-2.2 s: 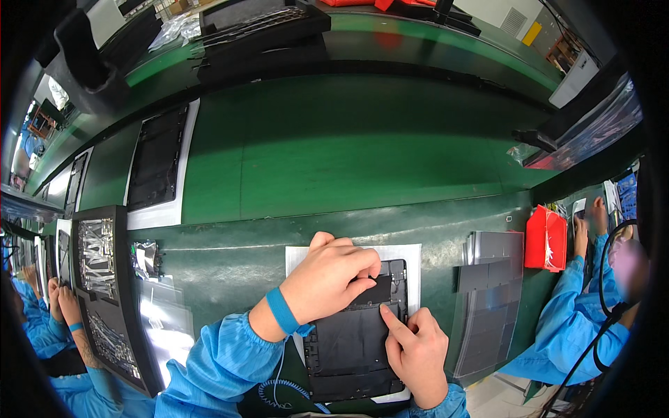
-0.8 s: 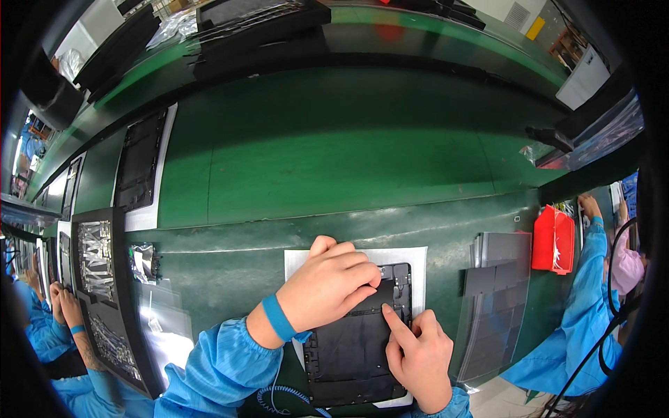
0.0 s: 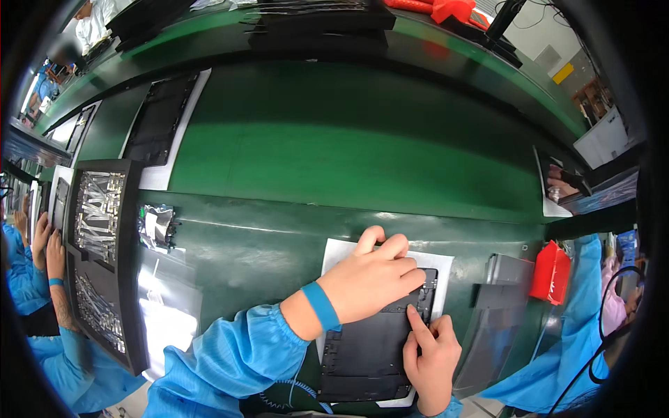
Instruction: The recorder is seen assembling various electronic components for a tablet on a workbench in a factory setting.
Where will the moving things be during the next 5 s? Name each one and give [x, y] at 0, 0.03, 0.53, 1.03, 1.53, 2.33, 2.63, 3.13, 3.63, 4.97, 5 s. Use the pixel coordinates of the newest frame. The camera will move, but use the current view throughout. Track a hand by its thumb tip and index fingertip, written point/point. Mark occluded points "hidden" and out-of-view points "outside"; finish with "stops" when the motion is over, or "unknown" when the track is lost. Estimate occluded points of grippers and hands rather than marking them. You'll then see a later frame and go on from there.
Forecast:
black tablet back cover on white sheet: [376, 336] [376, 336] [376, 336] [376, 336] [376, 336] [376, 336] [376, 336] [344, 283] [135, 151] stops
black tablet back cover on white sheet: [559, 182] [559, 182] [559, 182] [559, 182] [559, 182] [559, 182] [559, 182] [559, 182] [559, 182] [420, 228] [420, 231]
small hand roller: hidden hidden hidden [449, 344] [433, 276] [363, 293] hidden hidden hidden hidden hidden
left hand: [404, 290]/[408, 285] [404, 290]/[408, 284] [389, 297]/[414, 250] [402, 292]/[414, 240] [399, 283]/[424, 240] [386, 245]/[386, 238] [391, 258]/[382, 247] [295, 149]/[280, 140] [288, 172]/[291, 169] [378, 200]/[370, 185] [377, 204]/[367, 185]
right hand: [414, 337]/[410, 311] [412, 337]/[409, 310] [400, 313]/[422, 277] [461, 340]/[466, 326] [427, 276]/[435, 284] [358, 294]/[369, 294] [465, 316]/[457, 302] [452, 248]/[449, 244] [407, 149]/[421, 148] [375, 281]/[375, 253] [375, 284]/[374, 258]

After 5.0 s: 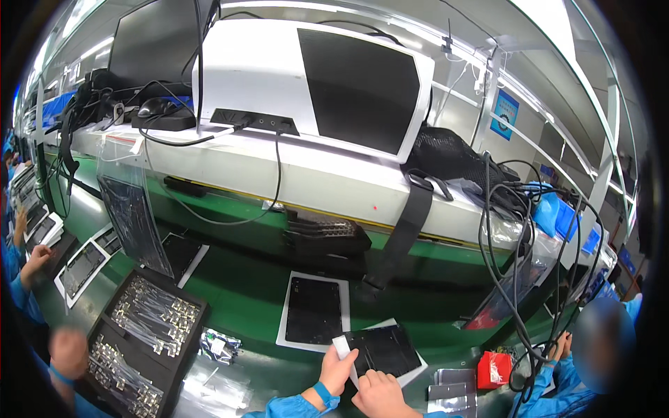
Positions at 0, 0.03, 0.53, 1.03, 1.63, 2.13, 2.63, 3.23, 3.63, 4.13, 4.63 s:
black tablet back cover on white sheet: [383, 352] [383, 353] [375, 377] [366, 395] [366, 407] [372, 408] [352, 410] [348, 413] [350, 405] stops
left hand: [360, 350]/[354, 344] [359, 353]/[353, 344] [339, 362]/[349, 347] [341, 369]/[355, 360] [352, 371]/[352, 374] [351, 371]/[344, 376] [338, 376]/[335, 368] [345, 396]/[352, 374] [342, 397]/[354, 376] [422, 405]/[433, 391] [429, 408]/[440, 389]
right hand: [361, 391]/[360, 375] [361, 393]/[360, 377] [402, 377]/[406, 356] [399, 394]/[393, 378] [389, 416]/[388, 394] [395, 411]/[395, 398] outside [375, 410]/[364, 390] [373, 408]/[371, 387] outside outside

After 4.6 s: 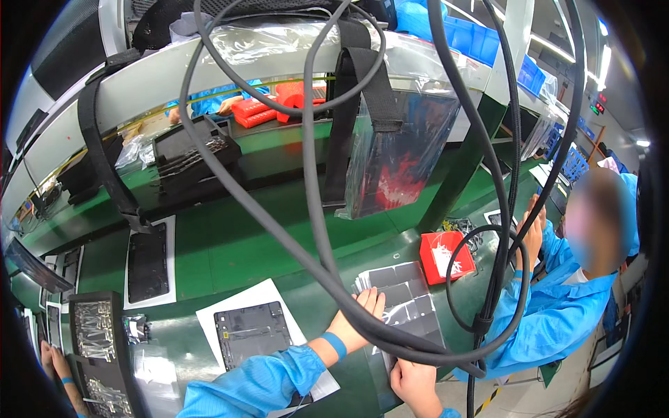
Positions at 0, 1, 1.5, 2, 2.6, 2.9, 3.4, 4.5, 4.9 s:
black adhesive patch: [393, 362] [397, 362] [303, 371] [258, 331] [265, 324] [267, 324] [267, 326] [268, 323] [263, 320]
left hand: [377, 320]/[380, 295] [374, 324]/[381, 312] [287, 395]/[288, 380] [253, 329]/[252, 319] [262, 321]/[259, 317] [264, 323]/[260, 320] [263, 325]/[259, 322] [266, 330]/[274, 322] [267, 333]/[270, 299]
right hand: [399, 363]/[395, 346] [405, 359]/[401, 347] [321, 379]/[321, 384] [298, 361]/[293, 348] [303, 363]/[284, 345] unknown

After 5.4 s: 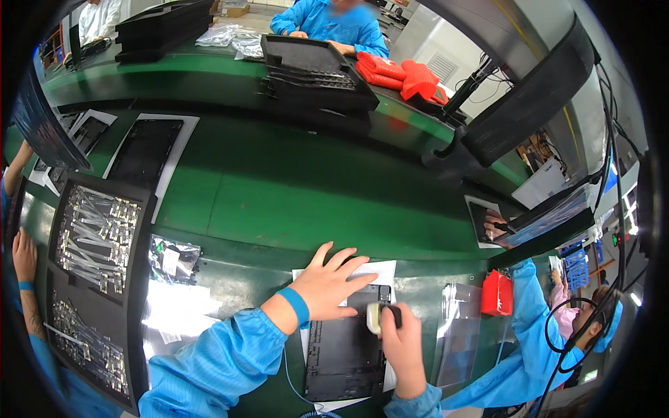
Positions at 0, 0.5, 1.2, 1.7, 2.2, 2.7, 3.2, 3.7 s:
black tablet back cover on white sheet: [348, 344] [348, 344] [348, 344] [372, 341] [368, 227] [303, 187] stops
black tablet back cover on white sheet: [488, 223] [488, 223] [488, 223] [488, 223] [488, 223] [488, 223] [470, 220] [464, 219]
small hand roller: [382, 318] [337, 295] [336, 323] hidden hidden hidden hidden hidden
left hand: [352, 310]/[374, 274] [327, 259]/[347, 248] [346, 274]/[345, 263] [367, 288]/[350, 279] [371, 282]/[381, 273] [342, 271]/[337, 262] [356, 294]/[351, 293] [358, 291]/[351, 290]
right hand: [389, 312]/[388, 313] [332, 302]/[341, 307] [340, 322]/[343, 317] [422, 339]/[421, 322] [383, 240]/[376, 240] [395, 233]/[397, 232] [444, 236]/[452, 233] [442, 238]/[447, 230]

